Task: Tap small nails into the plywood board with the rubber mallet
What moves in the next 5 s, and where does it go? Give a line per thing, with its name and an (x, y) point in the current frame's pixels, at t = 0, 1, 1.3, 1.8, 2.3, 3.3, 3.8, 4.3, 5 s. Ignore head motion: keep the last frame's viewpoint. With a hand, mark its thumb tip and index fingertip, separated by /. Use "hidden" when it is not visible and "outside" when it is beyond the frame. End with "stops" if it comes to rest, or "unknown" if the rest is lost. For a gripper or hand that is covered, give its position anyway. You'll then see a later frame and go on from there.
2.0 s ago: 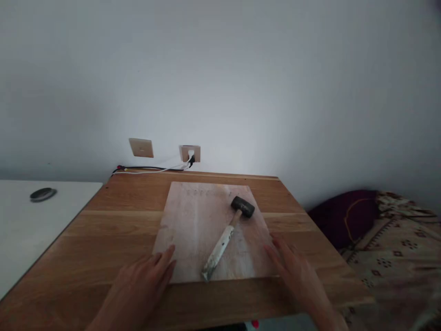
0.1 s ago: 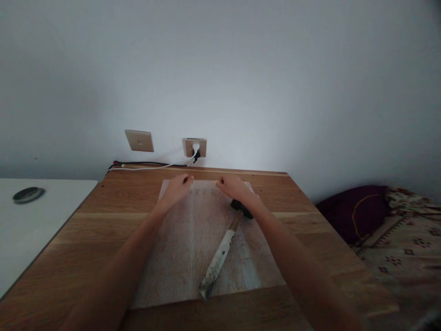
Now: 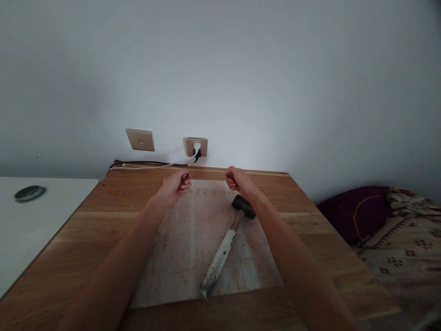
black rubber mallet with white handle: (231, 234) (231, 234) (231, 234) (231, 234) (231, 234) (231, 234) (231, 234) (231, 234) (248, 257)
pale plywood board: (207, 233) (207, 233) (207, 233) (207, 233) (207, 233) (210, 231) (149, 226) (171, 237) (219, 249)
bunch of small nails: (210, 189) (221, 180) (213, 184) (200, 190) (205, 198) (219, 242) stops
left hand: (191, 174)/(187, 180) (198, 193)/(199, 194) (195, 180)/(193, 185) (200, 178)/(205, 182) (210, 184)/(213, 189) (172, 272)/(178, 254) unknown
right hand: (219, 172)/(221, 181) (214, 172)/(212, 182) (203, 188)/(208, 195) (200, 181)/(197, 183) (200, 183)/(193, 176) (264, 256)/(263, 243) (207, 272)/(201, 248) (241, 267)/(238, 253) (241, 277)/(235, 264)

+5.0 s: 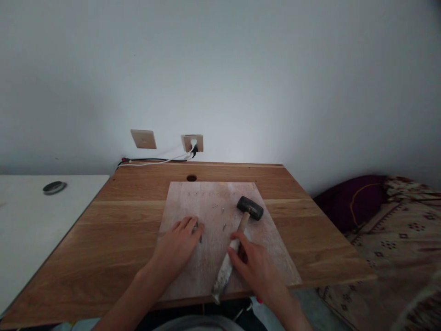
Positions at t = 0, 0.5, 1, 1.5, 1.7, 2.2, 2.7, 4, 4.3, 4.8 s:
black rubber mallet with white handle: (239, 234) (252, 241) (272, 237) (273, 237) (274, 237) (275, 236) (276, 236) (263, 214) stops
left hand: (188, 235)/(201, 227) (204, 234)/(216, 224) (221, 211)/(222, 214) (239, 189)/(245, 187) (240, 192)/(244, 192) (240, 193)/(243, 194) (242, 192)/(246, 195) (240, 193)/(247, 184) (240, 193)/(248, 186) (237, 206)/(241, 199)
right hand: (231, 248)/(228, 240) (252, 255)/(248, 243) (271, 248)/(267, 231) (272, 245)/(269, 229) (273, 245)/(268, 230) (275, 243)/(268, 229) (274, 241)/(267, 229) (260, 216)/(256, 209) stops

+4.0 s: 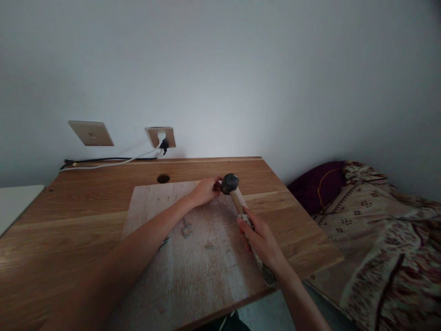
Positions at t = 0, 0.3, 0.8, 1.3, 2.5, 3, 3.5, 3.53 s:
left hand: (218, 193)/(226, 183) (219, 193)/(227, 184) (215, 209)/(219, 201) (213, 248)/(215, 255) (208, 192)/(215, 193) (207, 194)/(212, 195) (208, 192)/(214, 192) (209, 192)/(214, 192)

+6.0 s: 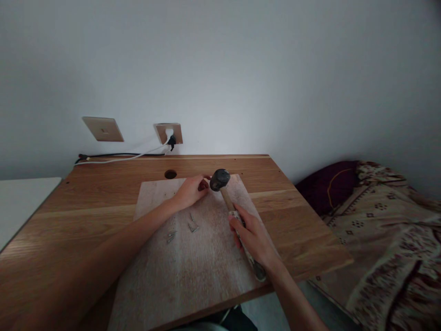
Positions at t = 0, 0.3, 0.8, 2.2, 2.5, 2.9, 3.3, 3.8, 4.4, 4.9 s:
black rubber mallet with white handle: (233, 211) (229, 213) (232, 211) (224, 213) (226, 211) (225, 211) (213, 212) (217, 212) (218, 213) (207, 213)
left hand: (205, 191)/(211, 183) (192, 206)/(200, 205) (196, 198)/(203, 198) (192, 234)/(197, 235) (189, 194)/(193, 196) (187, 193)/(189, 193) (185, 193)/(189, 185) (202, 232)/(207, 235) (181, 192)/(185, 194) (180, 194)/(186, 183)
right hand: (227, 216)/(226, 219) (224, 218)/(220, 216) (227, 216)/(226, 218) (219, 217)/(218, 220) (221, 216)/(224, 223) (220, 217)/(222, 223) (209, 217)/(204, 212) (212, 217)/(209, 209) (212, 217)/(210, 216) (201, 219)/(197, 215)

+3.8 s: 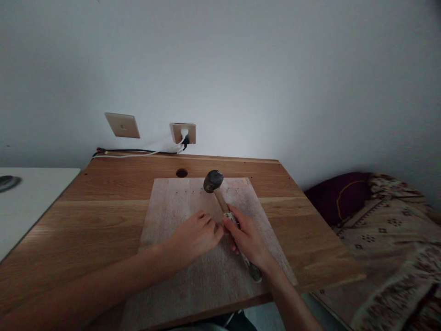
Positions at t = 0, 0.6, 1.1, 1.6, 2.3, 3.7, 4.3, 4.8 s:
black rubber mallet with white handle: (227, 213) (229, 214) (219, 213) (216, 216) (221, 216) (208, 214) (215, 213) (214, 214)
left hand: (212, 231)/(216, 235) (192, 191)/(195, 193) (191, 192)/(197, 182) (184, 196)/(187, 191) (184, 217)/(183, 221) unknown
right hand: (223, 218)/(219, 209) (224, 217)/(220, 216) (213, 219)/(208, 214) (210, 220)/(205, 215) (215, 220)/(211, 217) (203, 219)/(199, 212) (210, 218)/(205, 213) (209, 219)/(204, 218)

